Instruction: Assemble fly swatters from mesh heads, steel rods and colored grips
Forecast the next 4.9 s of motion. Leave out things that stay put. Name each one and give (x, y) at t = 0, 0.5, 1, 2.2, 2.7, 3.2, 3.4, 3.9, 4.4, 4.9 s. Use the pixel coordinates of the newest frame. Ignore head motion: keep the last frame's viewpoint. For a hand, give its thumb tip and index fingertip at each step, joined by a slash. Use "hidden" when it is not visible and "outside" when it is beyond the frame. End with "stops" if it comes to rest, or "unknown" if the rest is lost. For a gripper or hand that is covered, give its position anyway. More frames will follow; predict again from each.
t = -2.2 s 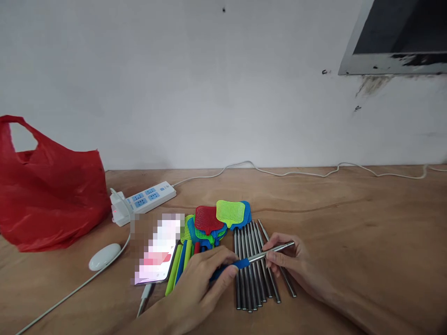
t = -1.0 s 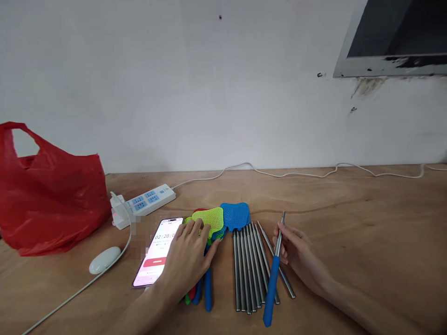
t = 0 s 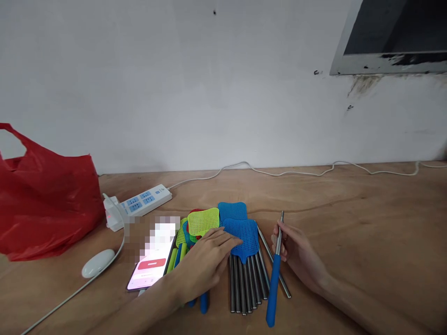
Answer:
steel rod with blue grip: (277, 264) (281, 265) (280, 267) (280, 270) (301, 272) (303, 290) (305, 293) (303, 292) (300, 300) (306, 285)
blue mesh swatter head: (242, 238) (243, 255) (242, 258) (241, 258) (231, 244) (221, 226) (222, 224) (216, 214) (223, 224) (244, 206)
left hand: (227, 252)/(248, 243) (225, 275)/(244, 241) (234, 284)/(242, 248) (239, 283)/(241, 228) (227, 237)/(224, 224) (220, 223)/(218, 214) (219, 224)/(218, 212) (216, 232)/(219, 218) (221, 240)/(221, 222) (217, 229)/(223, 238)
right hand: (277, 221)/(275, 236) (279, 220)/(278, 236) (277, 221)/(277, 238) (276, 223)/(276, 241) (278, 221)/(283, 246) (258, 242)/(253, 261) (258, 248)/(254, 271) (259, 253)/(260, 286) (261, 255)/(261, 288) (270, 236)/(269, 257)

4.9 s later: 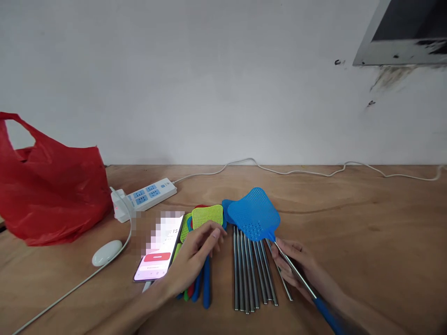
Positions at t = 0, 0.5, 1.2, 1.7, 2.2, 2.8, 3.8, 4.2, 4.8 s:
steel rod with blue grip: (312, 293) (244, 282) (233, 263) (229, 281) (222, 272) (213, 266) (214, 260) (233, 275) (315, 274)
blue mesh swatter head: (254, 214) (306, 227) (300, 228) (309, 235) (316, 229) (314, 245) (282, 226) (284, 216) (281, 205)
left hand: (221, 229)/(227, 238) (250, 287)/(242, 296) (234, 265)/(227, 276) (234, 284)/(221, 287) (222, 274)/(209, 288) (197, 275)/(187, 282) (216, 268)/(213, 276) (243, 274)/(233, 291) (231, 278)/(226, 284)
right hand: (276, 240)/(273, 260) (274, 243)/(266, 247) (315, 215)/(308, 187) (261, 266)/(272, 264) (278, 260)/(285, 266) (313, 233)/(313, 211) (306, 221)/(298, 243) (267, 233)/(260, 237) (288, 220)/(294, 232)

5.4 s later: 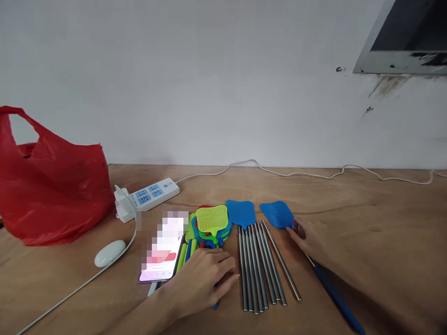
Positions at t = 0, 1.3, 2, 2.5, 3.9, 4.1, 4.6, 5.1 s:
steel rod with blue grip: (319, 273) (348, 317) stops
blue mesh swatter head: (240, 212) (238, 212) (238, 212) (240, 211) (272, 207) (273, 210) (275, 216) (275, 217)
blue grip: (215, 306) (215, 306) (215, 306) (216, 288) (229, 267) stops
left hand: (234, 274)/(229, 282) (223, 251)/(211, 268) (219, 250)/(207, 270) (221, 258)/(207, 274) (227, 265)/(217, 278) stops
right hand: (288, 228)/(296, 234) (245, 230)/(242, 215) (246, 227)/(241, 218) (246, 227)/(243, 225) (278, 216)/(279, 225) (279, 215)/(279, 222) (289, 220)/(298, 234) (275, 245)/(284, 253)

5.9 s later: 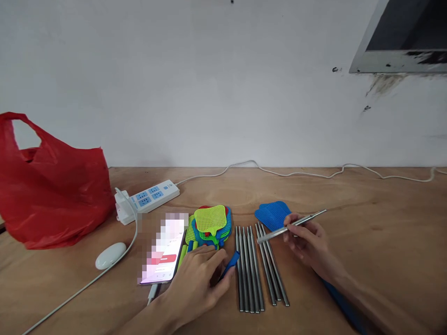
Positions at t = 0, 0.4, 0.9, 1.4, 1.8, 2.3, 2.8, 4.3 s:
blue mesh swatter head: (273, 217) (273, 217) (273, 217) (273, 217) (273, 217) (273, 217) (274, 218) (285, 210)
blue grip: (230, 265) (233, 263) (233, 264) (234, 271) (230, 269) (228, 277) (222, 273) (223, 278)
steel rod: (292, 225) hidden hidden hidden hidden (270, 250) (252, 241) (256, 251)
left hand: (230, 267)/(223, 277) (232, 266)/(229, 273) (236, 268)/(233, 271) (238, 274)/(236, 275) (235, 271)/(234, 272) (241, 282)/(233, 282) (229, 272)/(233, 269) (232, 273)/(226, 285)
right hand: (288, 224)/(287, 225) (281, 229)/(273, 236) (284, 228)/(283, 235) (269, 249)/(268, 252) (285, 229)/(284, 238) (279, 238)/(272, 243) (287, 230)/(284, 223) (280, 228)/(285, 233)

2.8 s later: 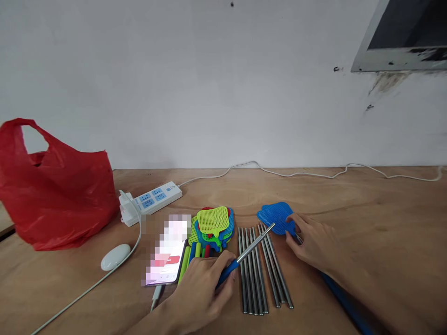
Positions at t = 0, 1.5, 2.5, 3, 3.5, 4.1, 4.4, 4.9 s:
blue mesh swatter head: (277, 219) (288, 211) (298, 218) (295, 222) (297, 225) (296, 231) (300, 227) (311, 238)
steel rod: (256, 242) (257, 252) (256, 251) (255, 255) (255, 258) (255, 255) (258, 265) (258, 270)
left hand: (233, 273)/(237, 270) (236, 273)/(230, 285) (236, 272)/(230, 281) (237, 275)/(231, 284) (239, 277)/(233, 285) (237, 271)/(235, 274) (240, 280)/(235, 287) (242, 279)/(238, 284)
right hand: (290, 231)/(288, 224) (283, 229)/(288, 233) (280, 231)/(280, 236) (276, 239)/(278, 249) (276, 242)/(278, 257) (326, 200)/(324, 183) (274, 265)/(264, 251) (267, 264)/(274, 268)

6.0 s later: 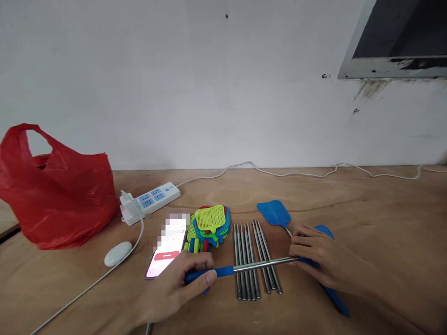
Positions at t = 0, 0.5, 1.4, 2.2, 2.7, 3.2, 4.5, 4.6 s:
blue mesh swatter head: (321, 238) (328, 239) (309, 247) (302, 230) (291, 209) (267, 198) (262, 210) (262, 211)
blue grip: (209, 274) (203, 276) (216, 280) (217, 272) (239, 268) (319, 281) (308, 287) (307, 287)
steel rod: (262, 263) (262, 266) (259, 263) (257, 251) (261, 240) (294, 242) hidden hidden
left hand: (218, 272)/(207, 288) (204, 242)/(208, 289) (222, 263)/(207, 293) (224, 254)/(209, 281) (244, 257)/(228, 283) (228, 246)/(223, 259) (209, 229)/(208, 233) (210, 230)/(209, 235)
right hand: (291, 258)/(293, 266) (290, 262)/(293, 271) (293, 237)/(287, 220) (294, 217)/(298, 227) (270, 232)/(265, 236) (278, 219)/(288, 229) (276, 230)/(277, 237) (274, 231)/(277, 238)

